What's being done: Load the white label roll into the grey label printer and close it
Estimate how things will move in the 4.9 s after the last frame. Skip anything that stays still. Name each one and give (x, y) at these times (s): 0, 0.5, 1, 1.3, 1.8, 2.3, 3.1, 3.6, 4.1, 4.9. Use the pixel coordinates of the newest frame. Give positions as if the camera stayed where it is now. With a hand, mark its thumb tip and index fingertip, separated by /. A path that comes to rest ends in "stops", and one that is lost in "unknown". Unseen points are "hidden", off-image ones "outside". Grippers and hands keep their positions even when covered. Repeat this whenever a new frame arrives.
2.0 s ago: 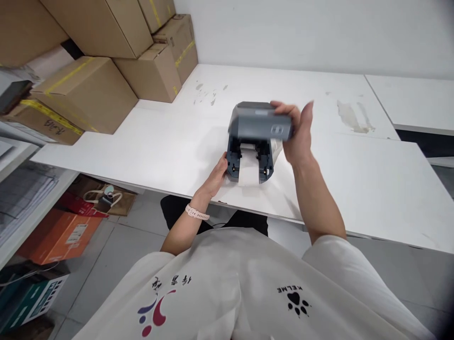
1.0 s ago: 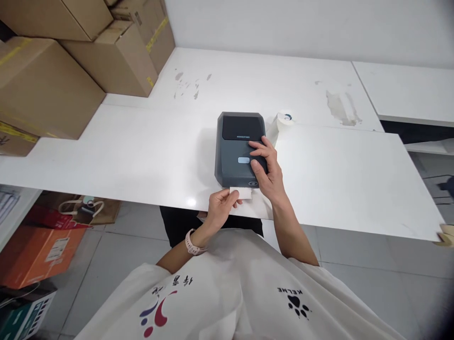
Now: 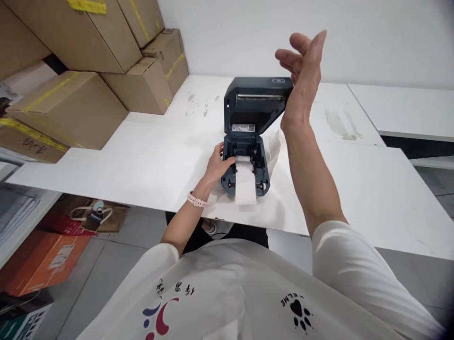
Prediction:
grey label printer with hinged lid: (247, 142) (246, 136) (244, 136) (244, 136) (244, 136) (243, 134) (244, 135) (243, 135) (244, 136) (247, 155)
large white label roll: (284, 135) (284, 135) (284, 135) (284, 135) (287, 137) (254, 138) (239, 151) (241, 152) (241, 151) hidden
small white label roll: (243, 161) (243, 161) (264, 162) (300, 165) (296, 164) stops
left hand: (234, 158)/(226, 142) (231, 160)/(226, 137) (230, 160)/(225, 137) (229, 161)/(226, 139) (230, 161)/(224, 138) (230, 162)/(223, 138) (229, 161)/(224, 139) (230, 161)/(226, 140) (232, 155)/(227, 142) (214, 144)/(228, 143)
right hand: (328, 37)/(285, 36) (240, 137)/(238, 140) (267, 170)/(254, 162) (296, 171)/(293, 163) (281, 146)/(286, 132) (251, 156)/(245, 140) (240, 191)/(236, 170) (231, 196)/(233, 175) (236, 194)/(232, 171) (276, 152)/(271, 132)

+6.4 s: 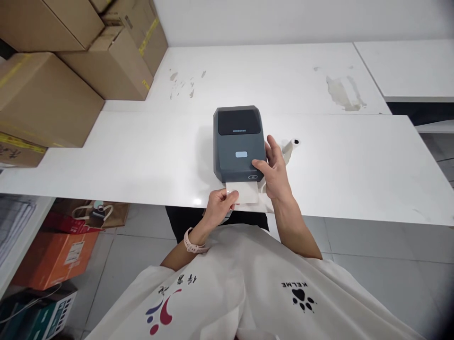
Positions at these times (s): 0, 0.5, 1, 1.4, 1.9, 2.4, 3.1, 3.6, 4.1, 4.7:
grey label printer with hinged lid: (239, 144) (238, 143) (240, 134) (235, 114) stops
large white label roll: hidden hidden (234, 140) (234, 140) (233, 136) (289, 88) (282, 108) stops
small white label roll: (294, 144) (294, 144) (294, 144) (294, 144) (294, 144) (294, 144) (294, 144) (271, 128) (234, 142) (233, 144)
left hand: (238, 190)/(231, 207) (216, 169)/(211, 154) (205, 141)/(208, 120) (224, 147)/(216, 121) (222, 148)/(218, 121) (222, 147)/(218, 121) (222, 148)/(217, 122) (222, 148)/(217, 121) (222, 148)/(217, 122) (227, 145)/(215, 122)
right hand: (251, 156)/(266, 131) (245, 152)/(262, 122) (284, 124)/(279, 99) (269, 15)/outside (231, 147)/(224, 130) (278, 109)/(274, 74) (297, 124)/(301, 107) (265, 141)/(254, 132) (234, 149)/(227, 143) (230, 193)/(228, 164)

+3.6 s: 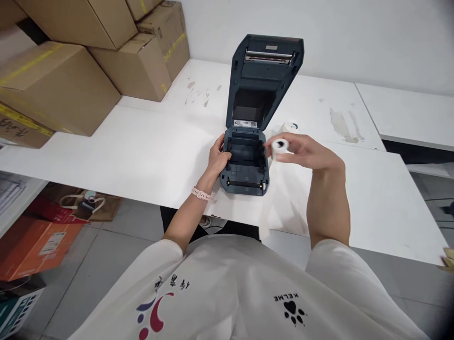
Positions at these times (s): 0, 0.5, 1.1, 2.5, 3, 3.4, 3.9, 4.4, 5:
grey label printer with hinged lid: (247, 131) (245, 131) (246, 132) (246, 131) (245, 132) (248, 133) (247, 158) stops
small white label roll: (279, 148) (241, 155) (241, 157) stops
left hand: (229, 158)/(227, 133) (229, 158)/(227, 133) (234, 156)/(225, 133) (235, 155)/(226, 132) (238, 163)/(224, 144) (237, 186)/(221, 159) unknown
right hand: (273, 159)/(263, 149) (241, 162)/(235, 155) (231, 203)/(234, 175) (234, 199)/(232, 177) (249, 202)/(249, 167) unknown

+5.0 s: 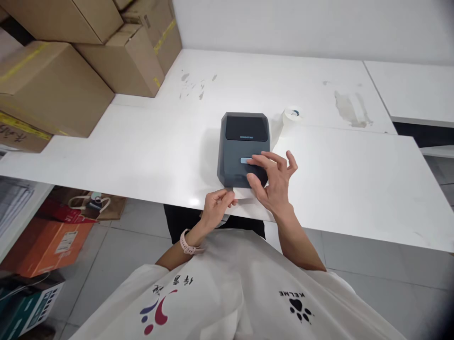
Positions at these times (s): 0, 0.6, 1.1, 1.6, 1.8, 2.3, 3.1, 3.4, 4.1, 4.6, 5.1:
grey label printer with hinged lid: (244, 149) (247, 145) (243, 121) stops
large white label roll: (291, 118) (291, 118) (291, 118) (291, 118) (291, 118) (291, 118) (309, 101) (241, 137) (242, 142) stops
small white label roll: (241, 149) (241, 149) (241, 149) (238, 151) (270, 161) (298, 140) stops
left hand: (233, 189)/(232, 204) (218, 155)/(215, 144) (230, 150)/(227, 127) unknown
right hand: (250, 169)/(250, 158) (284, 161)/(287, 123) (284, 46)/outside (232, 153)/(231, 153) (268, 167)/(255, 155) (294, 147)/(296, 133) (295, 99)/(287, 97) (244, 149)/(241, 135) (233, 188)/(228, 167) (227, 190)/(225, 166) (225, 193)/(225, 165)

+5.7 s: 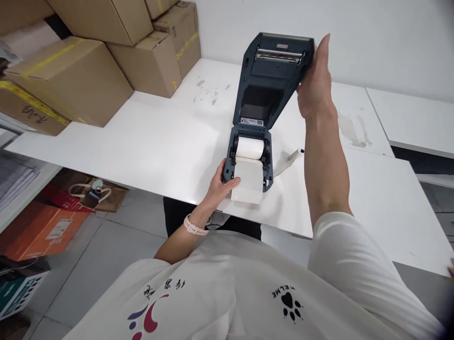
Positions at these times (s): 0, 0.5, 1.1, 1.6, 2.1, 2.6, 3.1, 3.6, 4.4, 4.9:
grey label printer with hinged lid: (253, 128) (251, 153) (252, 154) (253, 156) (252, 159) (252, 156) (252, 156) (258, 141) (253, 127) (253, 129)
large white label roll: (250, 148) (250, 148) (250, 148) (250, 148) (250, 148) (250, 148) (250, 148) (250, 148) (249, 147) (296, 119)
left hand: (241, 176)/(227, 157) (223, 166)/(221, 155) (241, 167)/(233, 158) (236, 192)/(233, 202) (249, 195)/(244, 207) unknown

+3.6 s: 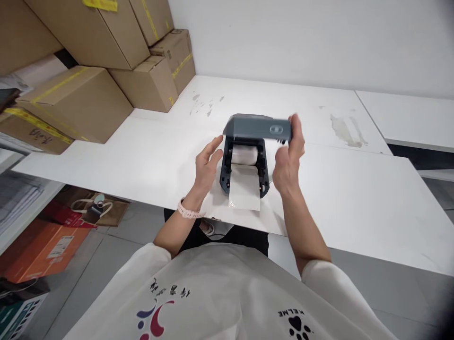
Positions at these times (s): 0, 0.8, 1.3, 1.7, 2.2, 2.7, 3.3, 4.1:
grey label printer with hinged lid: (248, 149) (247, 135) stops
large white label roll: (245, 155) (243, 155) (283, 129) (285, 130) (279, 136) stops
small white label roll: (295, 157) (295, 157) (295, 157) (295, 157) (295, 157) (252, 153) (240, 160) (241, 159)
left hand: (222, 151)/(223, 135) (231, 161)/(230, 140) (230, 162)/(229, 140) (230, 163)/(229, 140) (231, 163)/(229, 140) (230, 163)/(228, 141) (233, 162)/(228, 140) (236, 160)/(227, 139)
right hand: (281, 148)/(293, 113) (237, 155)/(235, 144) (279, 149)/(266, 118) (280, 141)/(284, 123) (299, 160)/(298, 143) (252, 160)/(245, 151) (238, 203)/(233, 182) (243, 198)/(235, 185)

